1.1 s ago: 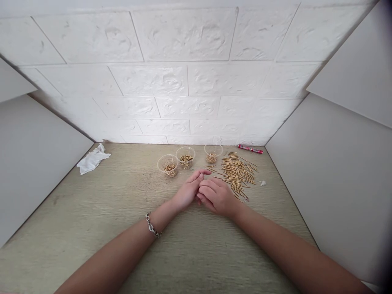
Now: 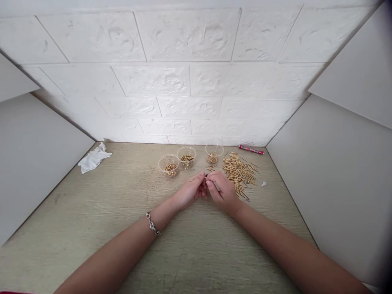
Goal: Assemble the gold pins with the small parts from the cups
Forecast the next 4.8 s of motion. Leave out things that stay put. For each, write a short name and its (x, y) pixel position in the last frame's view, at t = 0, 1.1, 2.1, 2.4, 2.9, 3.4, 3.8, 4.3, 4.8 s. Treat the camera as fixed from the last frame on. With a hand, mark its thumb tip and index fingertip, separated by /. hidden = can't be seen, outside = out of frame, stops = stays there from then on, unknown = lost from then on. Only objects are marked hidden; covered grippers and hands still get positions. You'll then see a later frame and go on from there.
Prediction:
left hand: (205, 172)/(207, 184) (209, 176)/(207, 178) (208, 175)/(206, 179) (211, 177)/(210, 182) (210, 175)/(210, 183) (211, 175)/(211, 183) (211, 176)/(212, 184) (209, 175)/(209, 184) (208, 173)/(207, 184)
right hand: (209, 183)/(205, 185) (210, 173)/(208, 173) (209, 175)/(206, 177) (209, 174)/(207, 176) (209, 174)/(207, 177) stops

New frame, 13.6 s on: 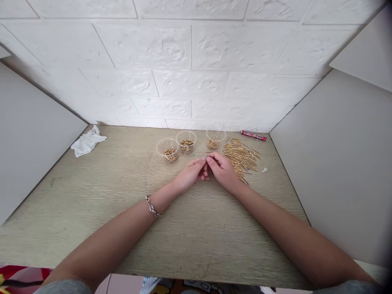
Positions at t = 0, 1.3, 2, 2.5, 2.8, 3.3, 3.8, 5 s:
left hand: (208, 157)/(206, 169) (197, 157)/(196, 172) (228, 223)/(212, 220) (237, 275)/(225, 270) (240, 260)/(227, 249) (242, 270)/(236, 262) (241, 262)/(237, 256) (196, 158)/(197, 164)
right hand: (206, 158)/(205, 163) (206, 162)/(201, 161) (241, 141)/(236, 140) (174, 224)/(165, 204) (181, 192)/(173, 194) (183, 198)/(175, 188) (180, 208)/(170, 194) (225, 173)/(220, 173)

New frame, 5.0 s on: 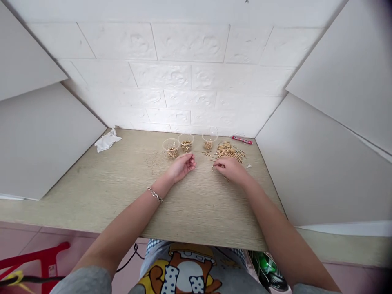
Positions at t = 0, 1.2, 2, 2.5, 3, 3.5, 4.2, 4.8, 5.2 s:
thin gold pin: (213, 167) (210, 165) (203, 163) (202, 166) stops
left hand: (193, 154)/(194, 159) (200, 158)/(199, 164) (203, 162)/(206, 165) (204, 165)/(205, 168) (204, 163)/(203, 167) (205, 165)/(206, 168) (206, 166)/(205, 169) stops
right hand: (216, 167)/(213, 168) (212, 165)/(210, 168) (205, 164)/(201, 164) (203, 166)/(202, 165) (203, 168)/(201, 166) (205, 162)/(207, 163) (205, 164)/(206, 165) (206, 165)/(206, 167) (206, 166)/(206, 170)

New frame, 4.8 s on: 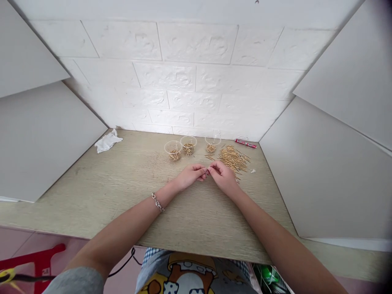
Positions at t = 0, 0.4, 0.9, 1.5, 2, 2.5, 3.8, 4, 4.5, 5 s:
right hand: (209, 169)/(209, 171) (210, 170)/(209, 174) (208, 171)/(207, 175) (208, 174)/(205, 178) (207, 175)/(205, 178) (208, 174)/(207, 178) (208, 175)/(209, 179) (208, 175)/(209, 179) (207, 175)/(207, 178) (207, 172)/(204, 175)

